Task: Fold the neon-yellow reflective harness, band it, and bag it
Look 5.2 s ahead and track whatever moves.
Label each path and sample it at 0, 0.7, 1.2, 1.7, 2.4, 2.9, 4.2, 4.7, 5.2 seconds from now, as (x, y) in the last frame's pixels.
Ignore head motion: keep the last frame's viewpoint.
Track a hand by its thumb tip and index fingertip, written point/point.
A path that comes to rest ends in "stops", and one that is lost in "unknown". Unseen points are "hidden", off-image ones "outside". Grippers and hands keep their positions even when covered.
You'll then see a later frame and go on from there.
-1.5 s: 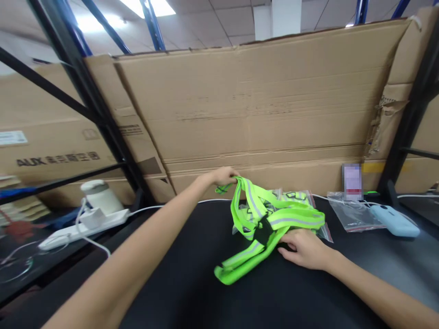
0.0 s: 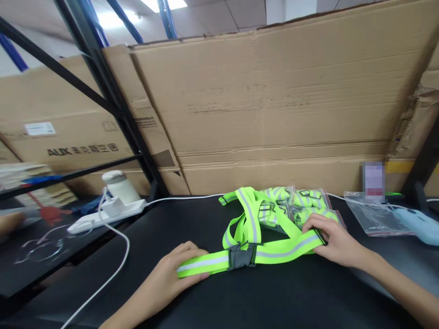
neon-yellow reflective harness: (247, 239) (243, 240) (240, 241) (253, 243) (266, 244) (259, 245) (256, 245) (255, 245) (255, 241)
left hand: (208, 270)/(209, 260) (181, 246)/(183, 251) (162, 245)/(176, 241) (216, 250)/(224, 242) (280, 271)/(286, 261) (268, 268)/(267, 269) (240, 291)/(247, 265) (239, 295)/(250, 275) (240, 279)/(250, 267)
right hand: (317, 244)/(307, 238) (307, 253)/(311, 245) (316, 247)/(305, 231) (318, 249)/(309, 246) (314, 255)/(307, 248) (274, 265)/(269, 276) (251, 271)/(241, 256) (276, 288)/(272, 274) (263, 296)/(260, 267)

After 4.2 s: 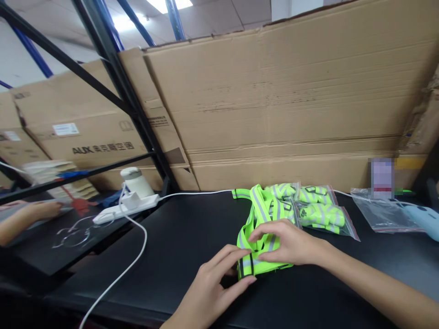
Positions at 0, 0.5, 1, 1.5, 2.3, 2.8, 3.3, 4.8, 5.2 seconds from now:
neon-yellow reflective harness: (263, 236) (262, 236) (261, 232) (260, 229) (272, 244) (264, 251) (263, 252) (266, 258) (266, 256)
left hand: (248, 277)/(255, 254) (248, 281)/(258, 263) (249, 267)/(258, 255) (252, 255)/(259, 247) (246, 182)/(246, 196) (260, 204)/(257, 206) (245, 186)/(247, 187) (244, 192)/(242, 198) (245, 195)/(239, 200)
right hand: (259, 259)/(250, 245) (282, 276)/(278, 264) (270, 283)/(267, 257) (282, 251)/(267, 247) (296, 266)/(280, 249) (292, 278)/(274, 265) (291, 284)/(272, 272) (281, 276)/(273, 271) (284, 273)/(280, 262)

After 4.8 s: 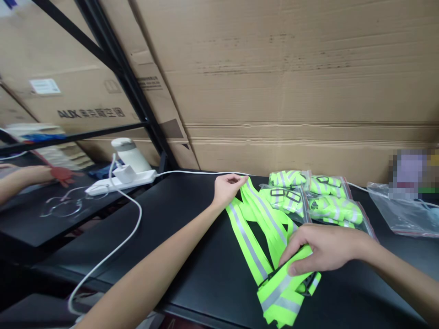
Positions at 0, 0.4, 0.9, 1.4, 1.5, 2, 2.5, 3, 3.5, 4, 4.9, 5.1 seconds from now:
neon-yellow reflective harness: (271, 251) (270, 249) (264, 244) (263, 241) (263, 241) (261, 243) (257, 239) (258, 239) (264, 248) (264, 260) (264, 256) (268, 253)
left hand: (249, 176)/(245, 183) (250, 180)/(242, 185) (247, 180)/(240, 184) (250, 181)/(244, 186) (253, 183)/(247, 187) (257, 185)/(251, 191) (256, 184)/(251, 189) (257, 185)/(252, 190) (267, 197)/(257, 201) (252, 217)/(240, 209) (258, 209)/(254, 211) (270, 205)/(260, 214)
right hand: (290, 278)/(279, 268) (292, 272)/(287, 259) (297, 283)/(270, 273) (286, 280)/(270, 276) (287, 281)/(270, 276) (276, 270)/(275, 281) (266, 250)/(255, 253) (273, 271)/(258, 261) (265, 285)/(275, 269) (247, 297)/(261, 265) (247, 325)/(253, 259) (244, 315)/(258, 261)

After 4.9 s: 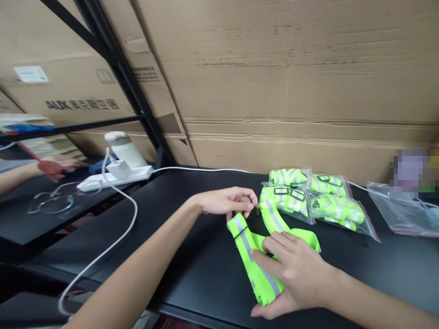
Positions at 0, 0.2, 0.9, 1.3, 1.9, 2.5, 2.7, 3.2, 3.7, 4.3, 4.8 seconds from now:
neon-yellow reflective harness: (266, 256) (270, 253) (281, 257) (273, 251) (273, 249) (284, 257) (287, 255) (288, 260) (288, 251) (290, 236) (289, 255)
left hand: (260, 207)/(256, 210) (272, 203)/(261, 213) (289, 236)/(281, 224) (285, 231)/(274, 223) (291, 220)/(285, 227) (273, 255)/(265, 233) (277, 256)/(269, 233) (272, 256)/(286, 255) (280, 267)/(290, 254) (299, 248)/(292, 234) (403, 231)/(384, 221)
right hand: (249, 326)/(254, 259) (246, 316)/(259, 260) (248, 278)/(269, 254) (248, 288)/(267, 248) (264, 276)/(270, 248) (302, 261)/(278, 237) (305, 257)/(285, 220) (301, 263)/(293, 251) (283, 284)/(291, 248) (288, 245)/(292, 222) (291, 268)/(284, 239)

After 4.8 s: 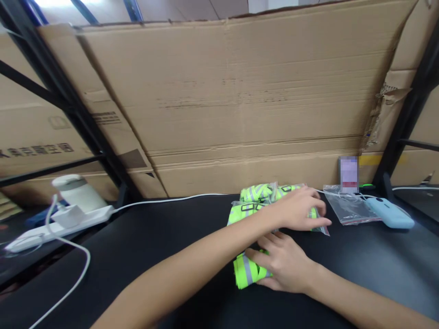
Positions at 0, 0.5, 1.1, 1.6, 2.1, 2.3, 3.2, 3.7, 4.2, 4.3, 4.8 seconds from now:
neon-yellow reflective harness: (252, 269) (252, 287) (253, 272) (272, 248) (268, 256) (268, 253) (272, 253) (272, 252) (272, 247) (272, 247) (268, 251)
clear plastic zip bag: (350, 206) (345, 204) (242, 196) (250, 200) (254, 201) (252, 201) (252, 197) (250, 197) (258, 196) (258, 196) (253, 201)
left hand: (331, 223)/(322, 218) (355, 223)/(347, 223) (238, 212)/(241, 210) (239, 221)/(248, 219) (245, 234)/(253, 215) (244, 236)/(253, 214) (250, 237)/(256, 225) (247, 237)/(255, 231) (249, 226)/(245, 215) (251, 225)/(248, 214) (249, 219)/(246, 226)
right hand: (255, 281)/(247, 254) (253, 302)/(246, 272) (250, 281)/(244, 257) (268, 221)/(264, 227) (260, 228)/(259, 214) (262, 223)/(263, 214) (263, 223)/(264, 215) (263, 224)/(265, 214) (267, 219)/(272, 209) (266, 220)/(272, 210) (263, 224)/(267, 213)

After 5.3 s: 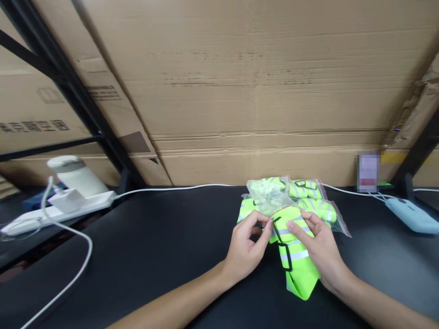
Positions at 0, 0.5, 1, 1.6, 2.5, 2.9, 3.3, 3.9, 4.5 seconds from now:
neon-yellow reflective harness: (295, 250) (298, 250) (299, 253) (300, 258) (299, 254) (300, 247) (286, 235) (276, 219) (277, 209)
clear plastic zip bag: (271, 196) (278, 195) (280, 202) (279, 210) (282, 213) (286, 204) (278, 201) (273, 203) (274, 202)
left hand: (271, 225)/(271, 229) (271, 230)/(275, 229) (270, 229)/(271, 233) (269, 236)/(269, 243) (273, 242)/(277, 247) (294, 290)/(287, 243) (284, 270)/(271, 243) (273, 245)/(262, 239) (272, 225)/(260, 230)
right hand: (289, 221)/(295, 216) (292, 219)/(299, 213) (293, 221)/(303, 221) (291, 223)/(302, 224) (294, 224)/(307, 222) (300, 222)/(313, 225) (292, 225)/(300, 225) (283, 238)/(292, 227) (283, 227)/(289, 215)

